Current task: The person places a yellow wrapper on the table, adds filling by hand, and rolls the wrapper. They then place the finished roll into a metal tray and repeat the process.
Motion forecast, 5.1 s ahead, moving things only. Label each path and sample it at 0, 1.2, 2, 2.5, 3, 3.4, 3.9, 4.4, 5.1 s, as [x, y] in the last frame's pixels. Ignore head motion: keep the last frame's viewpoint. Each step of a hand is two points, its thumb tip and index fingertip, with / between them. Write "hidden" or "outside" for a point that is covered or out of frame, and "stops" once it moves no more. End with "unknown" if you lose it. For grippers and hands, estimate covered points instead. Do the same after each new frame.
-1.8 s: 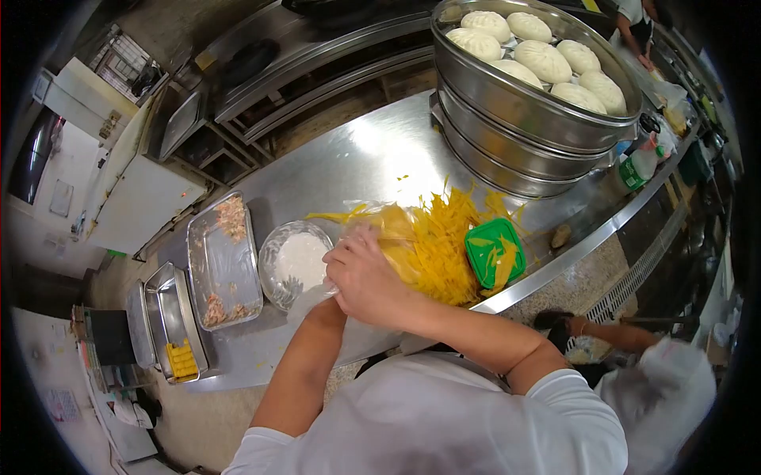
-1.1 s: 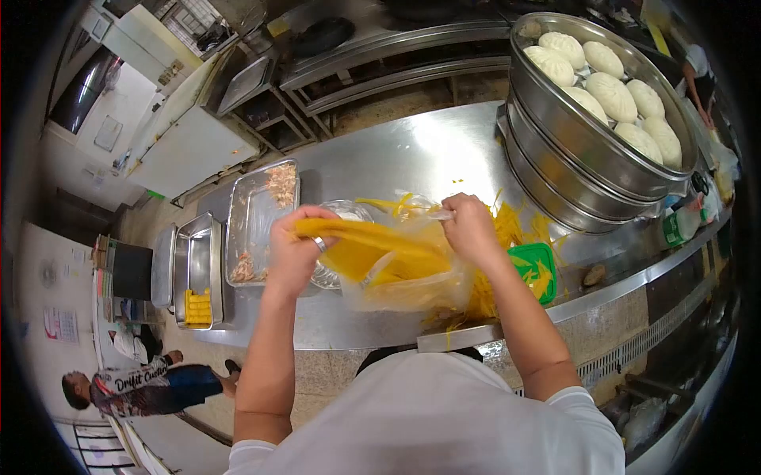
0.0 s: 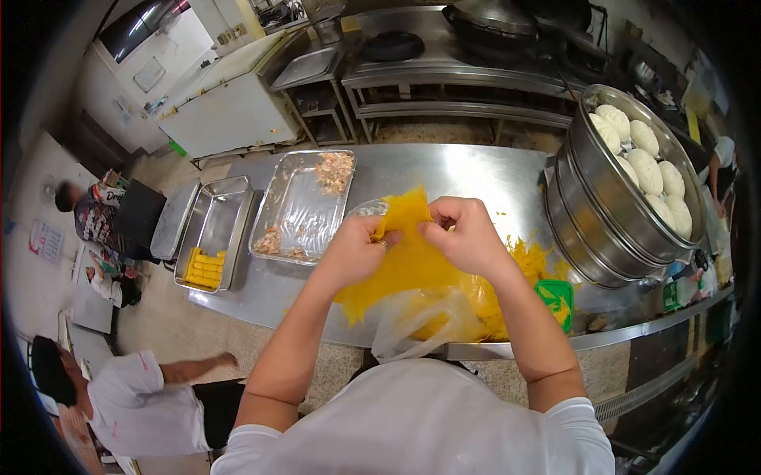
clear plastic bag of wrappers: [430, 315] [430, 315] [430, 315] [430, 315] [430, 315] [456, 283] stops
stack of yellow wrappers: [398, 255] [235, 303] [284, 308] [237, 308] [260, 291] [362, 328] [385, 326] [370, 320] [367, 319]
thin yellow wrapper strips: [416, 204] [512, 261] [501, 280] hidden hidden hidden hidden hidden hidden
left hand: [398, 237]/[401, 231] [260, 264]/[268, 269] [280, 281]/[287, 283] [246, 270]/[255, 271] [274, 264]/[278, 267] [373, 292]/[374, 291] [379, 305]/[377, 288] [357, 316]/[364, 308] [359, 274]/[365, 259]
right hand: [425, 226]/[424, 225] [520, 254]/[526, 256] [516, 266]/[516, 250] [311, 338]/[307, 330] [358, 349]/[351, 325] [464, 288]/[467, 285] [468, 273]/[458, 264] [379, 338]/[380, 330] [381, 330]/[382, 327]

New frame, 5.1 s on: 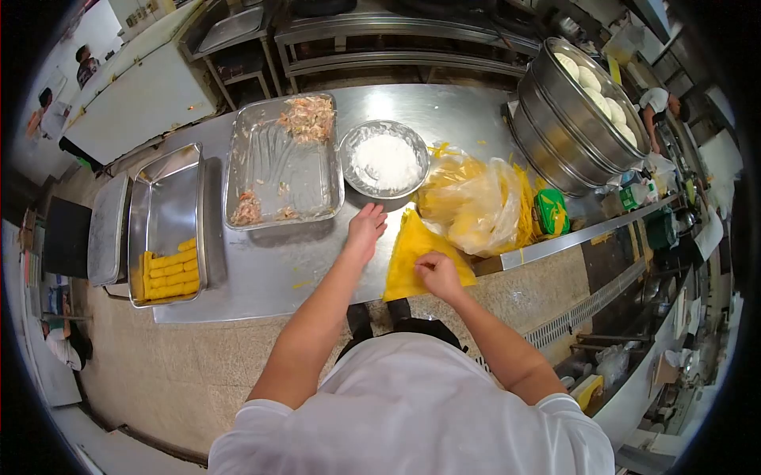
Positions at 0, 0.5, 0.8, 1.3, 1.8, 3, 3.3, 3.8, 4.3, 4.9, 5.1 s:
stack of yellow wrappers: [419, 255] [427, 254] [429, 255] [430, 260] [390, 248] stops
yellow triangular wrapper: hidden [430, 247] [445, 224] [471, 179] [422, 199] [295, 272] [286, 269] stops
portion of minced filling: hidden hidden hidden hidden hidden hidden hidden [241, 212] [262, 207] [295, 283] [297, 282]
left hand: [378, 216]/[374, 201] [409, 271]/[409, 261] [420, 273]/[419, 257] [413, 246]/[401, 235] [356, 228]/[352, 229] [278, 290]/[269, 274] [277, 290]/[267, 275] [276, 290]/[267, 276] stops
right hand: [418, 268]/[418, 266] [438, 241]/[434, 241] [446, 224]/[444, 225] [493, 165]/[488, 156] [413, 215]/[411, 214] [268, 247]/[265, 207] [240, 238]/[240, 209] [233, 218]/[235, 213] [249, 207]/[251, 210] [297, 287]/[295, 286] [296, 284]/[294, 282]

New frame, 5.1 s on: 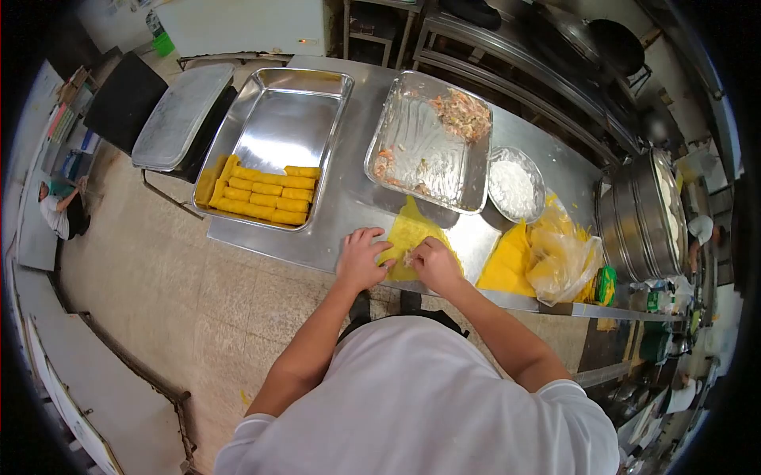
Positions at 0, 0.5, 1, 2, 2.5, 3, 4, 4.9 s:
yellow triangular wrapper: [411, 240] [411, 240] [411, 240] [419, 247] [430, 244] [426, 245] [431, 256] [433, 267]
left hand: [391, 264]/[389, 248] [394, 263]/[391, 246] [394, 263]/[391, 246] [393, 270]/[384, 273] [425, 276]/[425, 262] [419, 281]/[425, 248] [420, 299]/[431, 260] [416, 290]/[427, 277]
right hand: [416, 262]/[413, 259] [431, 263]/[431, 257] [442, 260]/[435, 252] [450, 257]/[452, 257] [447, 263]/[447, 262] [430, 272]/[428, 263] [457, 237]/[474, 196] [441, 288]/[438, 273]

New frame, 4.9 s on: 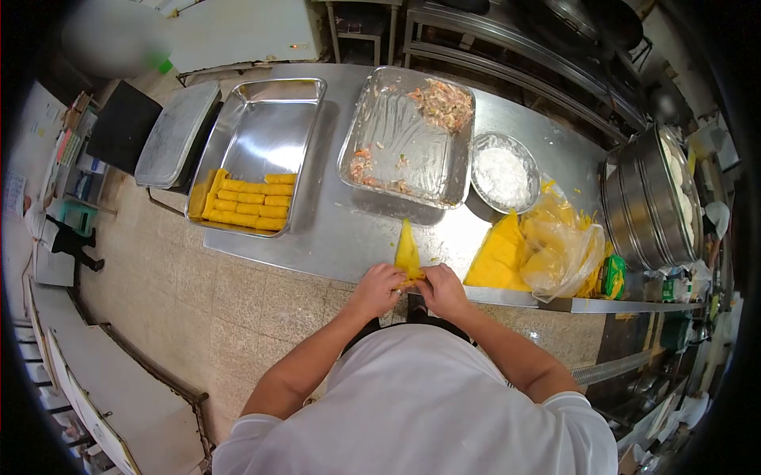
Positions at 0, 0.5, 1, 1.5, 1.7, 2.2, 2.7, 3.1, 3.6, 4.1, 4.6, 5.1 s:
yellow triangular wrapper: [409, 266] [409, 262] [409, 255] [406, 257] [408, 254] [410, 248] [414, 248] [415, 259] [417, 259] [415, 260] [411, 255] [409, 245]
left hand: [397, 289]/[407, 276] [401, 282]/[404, 269] [400, 269]/[405, 262] [373, 243]/[370, 221] [402, 270]/[405, 254] [408, 260]/[412, 246] [409, 259]/[412, 243] [411, 270]/[412, 257] [411, 270]/[413, 256] [411, 271]/[413, 257] [410, 264]/[412, 251] [409, 251]/[410, 238]
right hand: [421, 287]/[417, 271] [416, 284]/[414, 274] [416, 275]/[413, 263] [416, 268]/[415, 257] [416, 267]/[415, 253] [419, 262]/[416, 245] [502, 202]/[498, 192] [499, 209]/[485, 198] [432, 246]/[414, 232] [436, 256]/[419, 250] [421, 268]/[417, 254] [422, 256]/[420, 241]

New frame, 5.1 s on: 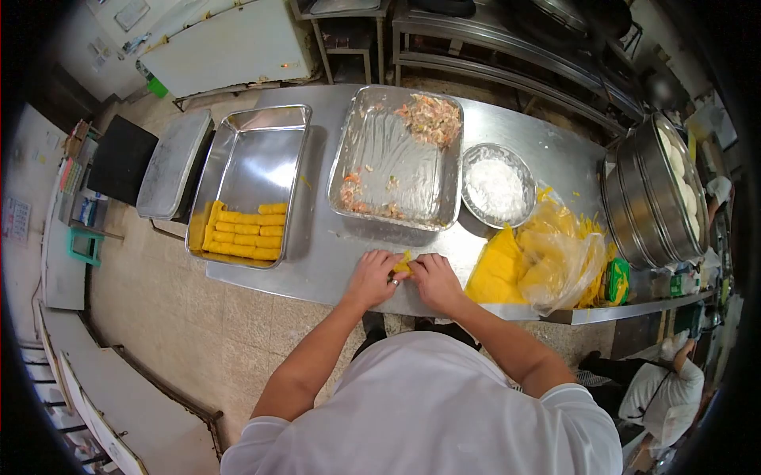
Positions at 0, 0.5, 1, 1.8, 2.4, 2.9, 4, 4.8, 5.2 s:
stack of yellow wrappers: [497, 271] [497, 271] [497, 271] hidden hidden hidden [495, 262] [480, 267] [463, 263]
yellow triangular wrapper: [402, 268] [404, 256] [395, 254] [249, 205] [242, 208] [250, 209] stops
left hand: [402, 275]/[402, 261] [402, 262]/[404, 246] [341, 260]/[334, 248] [307, 276]/[304, 259] [306, 276]/[302, 260] [307, 276]/[302, 262] [467, 280]/[467, 268] [472, 260]/[473, 260] [436, 261]/[442, 261]
right hand: [415, 279]/[412, 264] [414, 267]/[414, 243] [399, 263]/[396, 245] [246, 206]/[244, 196] [246, 207]/[234, 205] [248, 192]/[239, 186] [487, 294]/[489, 290] [511, 281]/[520, 266] [498, 287]/[501, 266]

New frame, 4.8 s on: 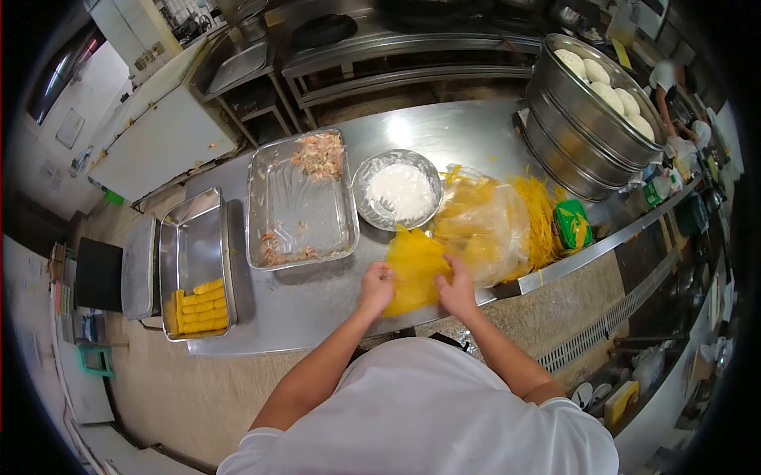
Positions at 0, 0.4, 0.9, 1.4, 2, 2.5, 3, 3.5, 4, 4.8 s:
stack of yellow wrappers: [419, 271] [397, 275] [398, 272] [409, 274] stops
yellow triangular wrapper: hidden [391, 282] [420, 270] [377, 271] [297, 317] [287, 308] stops
left hand: [391, 270]/[394, 269] [359, 283]/[366, 281] [388, 304]/[387, 283] [363, 276]/[385, 284] [299, 315]/[303, 309] [280, 311]/[268, 299] [321, 320]/[312, 296] [323, 320]/[310, 294] [306, 325]/[297, 304] [289, 330]/[284, 315]
right hand: [439, 275]/[444, 257] [428, 285]/[423, 265] [453, 267]/[449, 260] [389, 298]/[385, 292] [319, 312]/[318, 299] [318, 299]/[321, 302] [336, 298]/[339, 297] [427, 307]/[430, 305] [338, 321]/[333, 312] [272, 255]/[272, 255]

